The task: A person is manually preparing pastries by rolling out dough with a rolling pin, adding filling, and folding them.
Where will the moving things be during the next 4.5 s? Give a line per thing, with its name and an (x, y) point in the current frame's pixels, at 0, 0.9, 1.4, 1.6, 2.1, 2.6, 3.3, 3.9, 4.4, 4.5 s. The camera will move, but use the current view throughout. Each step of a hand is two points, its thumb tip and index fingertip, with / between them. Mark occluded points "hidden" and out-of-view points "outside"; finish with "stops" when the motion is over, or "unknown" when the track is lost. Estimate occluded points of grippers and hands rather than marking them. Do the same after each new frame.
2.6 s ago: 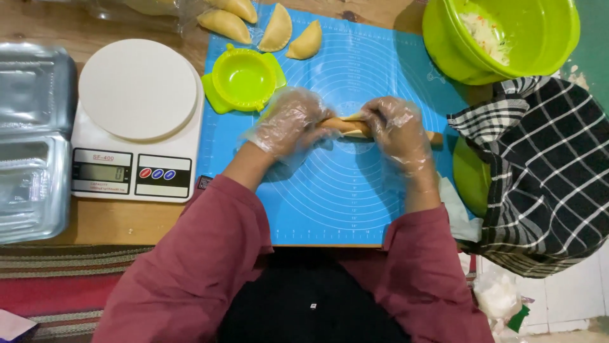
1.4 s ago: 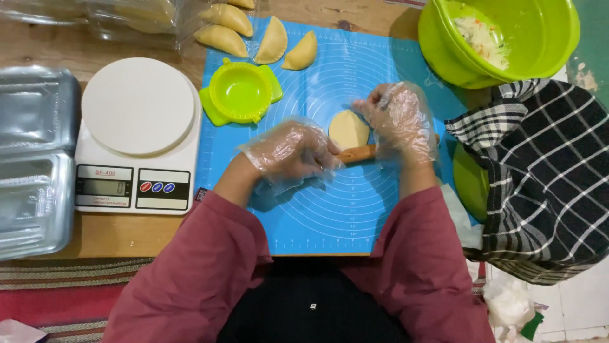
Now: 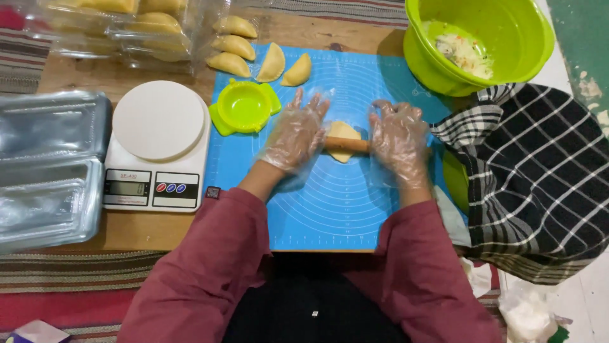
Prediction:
wooden rolling pin: (352, 145) (355, 130) (362, 117) (364, 115) (360, 126) (356, 139) (366, 148) stops
flat piece of dough: (343, 139) (342, 130) (342, 111) (343, 109) (341, 125) (346, 137) (350, 148) stops
left hand: (323, 134)/(327, 102) (324, 100)/(326, 65) (327, 78)/(326, 47) (328, 73)/(328, 39) (334, 97)/(331, 61) (334, 120)/(334, 88) (335, 143)/(337, 115) (330, 163)/(342, 113) (337, 135)/(333, 134) (344, 142)/(333, 134)
right hand: (371, 119)/(376, 105) (380, 88)/(394, 83) (380, 84)/(383, 63) (376, 106)/(381, 66) (374, 87)/(381, 68) (371, 108)/(380, 78) (371, 126)/(374, 99) (371, 122)/(374, 95) (371, 112)/(378, 85) (373, 110)/(382, 81)

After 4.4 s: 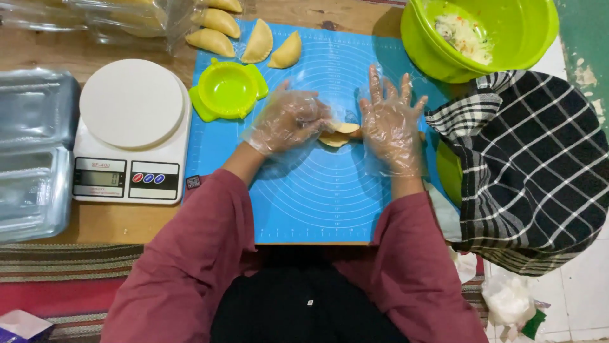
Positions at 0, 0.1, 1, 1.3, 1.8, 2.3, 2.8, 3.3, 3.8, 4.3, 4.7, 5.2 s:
wooden rolling pin: (356, 134) (356, 134) (349, 130) (348, 127) (345, 119) (354, 108) (354, 97) (354, 97) (337, 115) (342, 118) (343, 122) (340, 117)
flat piece of dough: (338, 133) (338, 133) (332, 124) (333, 124) (333, 118) (334, 102) (335, 92) (335, 91) (327, 113) (321, 130) (325, 126) (325, 126)
left hand: (327, 123)/(323, 123) (334, 131)/(322, 123) (332, 93)/(302, 77) (317, 84)/(312, 83) (314, 100)/(317, 65) (307, 81)/(316, 42) (310, 54)/(315, 19) (311, 50)/(313, 11) (313, 87)/(314, 57) (312, 73)/(304, 48) (309, 86)/(306, 86) (306, 86)/(305, 84)
right hand: (364, 99)/(372, 69) (365, 97)/(376, 66) (366, 99)/(379, 73) (371, 94)/(373, 72) (367, 90)/(374, 54) (368, 69)/(381, 33) (362, 64)/(384, 16) (371, 42)/(384, 17) (324, 136)/(329, 103) (318, 145)/(327, 142) (353, 120)/(358, 118) (332, 115)/(344, 100)

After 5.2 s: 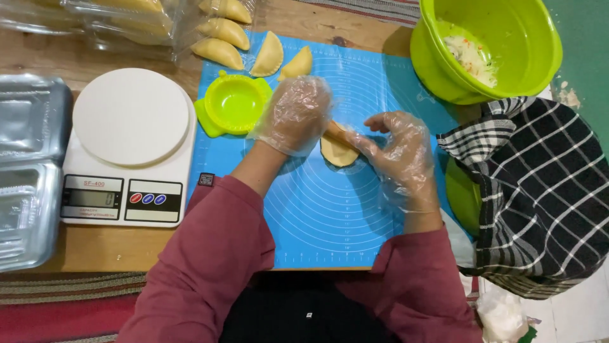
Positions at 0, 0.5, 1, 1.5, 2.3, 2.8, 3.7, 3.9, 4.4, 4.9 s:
wooden rolling pin: (354, 139) (339, 133) (346, 139) (353, 140) (359, 146) (354, 153) (353, 168) (355, 174) (351, 186) (345, 196)
left hand: (320, 106)/(319, 104) (320, 108)/(320, 106) (325, 106)/(323, 110) (322, 111)/(322, 114) (321, 120)/(308, 119) (309, 123)/(303, 117) (303, 146)/(296, 144) (303, 158)/(298, 158) (303, 171)/(302, 176) (307, 192)/(299, 184)
right hand: (351, 140)/(364, 125) (343, 120)/(343, 123) (341, 126)/(340, 126) (346, 120)/(349, 122) (379, 106)/(382, 126) (367, 130)/(375, 150) (362, 154)/(372, 167) (363, 157)/(370, 171) (362, 173)/(365, 182) (363, 183)/(368, 198)

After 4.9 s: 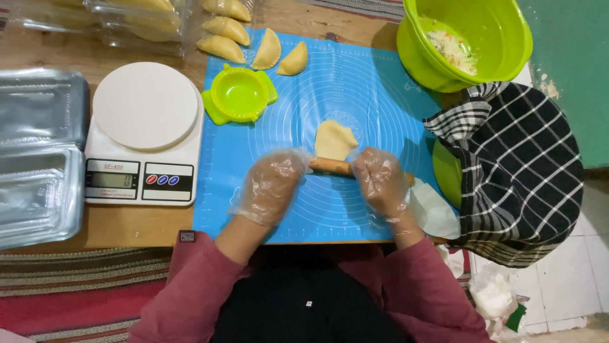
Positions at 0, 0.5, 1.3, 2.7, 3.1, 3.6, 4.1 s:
wooden rolling pin: (341, 168) (346, 180) (355, 155) (355, 155) (355, 155) (355, 155) (340, 153)
flat piece of dough: (334, 142) (334, 142) (333, 144) (344, 109) (341, 118) (333, 122) (333, 123)
left hand: (306, 173)/(299, 165) (303, 177)/(298, 182) (357, 116)/(348, 93) (341, 104)/(339, 98) (326, 104)/(332, 103) (321, 108)/(317, 108) (313, 93)/(303, 83)
right hand: (356, 160)/(362, 175) (360, 173)/(366, 179) (346, 123)/(350, 125) (371, 99)/(378, 79) (363, 108)/(364, 94) (355, 114)/(358, 99) (344, 172)/(342, 148)

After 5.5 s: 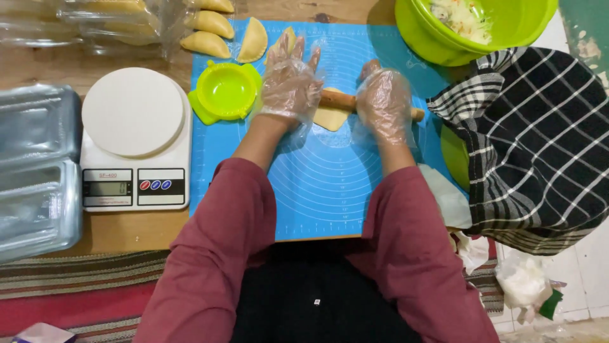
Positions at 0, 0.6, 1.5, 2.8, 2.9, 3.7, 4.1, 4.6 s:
wooden rolling pin: (347, 102) (346, 90) (344, 112) (343, 139) (343, 140) (349, 166) stops
flat piece of dough: (331, 111) (331, 111) (331, 111) (331, 111) (331, 111) (331, 111) (329, 126) (330, 121)
left hand: (321, 81)/(319, 48) (319, 64)/(315, 15) (317, 113)/(316, 83) (310, 163)/(317, 129) (311, 167)/(318, 132) (316, 204)/(314, 171) (329, 104)/(329, 82) (340, 113)/(318, 72)
right hand: (373, 83)/(366, 79) (374, 68)/(367, 46) (359, 103)/(364, 73) (360, 139)/(357, 115) (360, 140)/(357, 117) (360, 181)/(356, 156) (332, 96)/(338, 86) (350, 92)/(339, 89)

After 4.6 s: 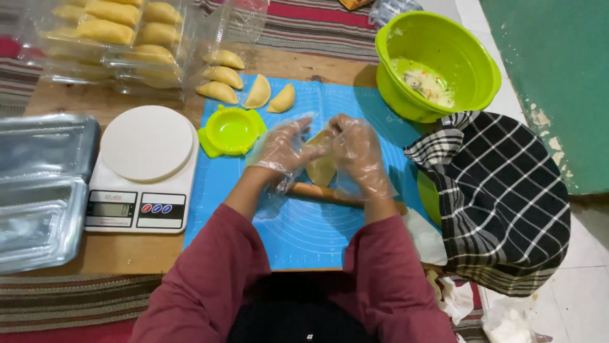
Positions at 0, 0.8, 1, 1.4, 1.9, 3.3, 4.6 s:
wooden rolling pin: (337, 196) (337, 196) (337, 196) (337, 196) (328, 172) (341, 157) (345, 139)
left hand: (330, 151)/(312, 118) (315, 142)/(316, 144) (313, 142)/(312, 141) (307, 156)/(307, 133) (300, 116)/(296, 99) (328, 115)/(328, 83) (334, 87)/(333, 58)
right hand: (338, 135)/(329, 132) (342, 158)/(346, 164) (342, 163)/(348, 171) (351, 153)/(364, 160) (335, 188)/(335, 166) (375, 132)/(377, 124) (368, 104)/(379, 93)

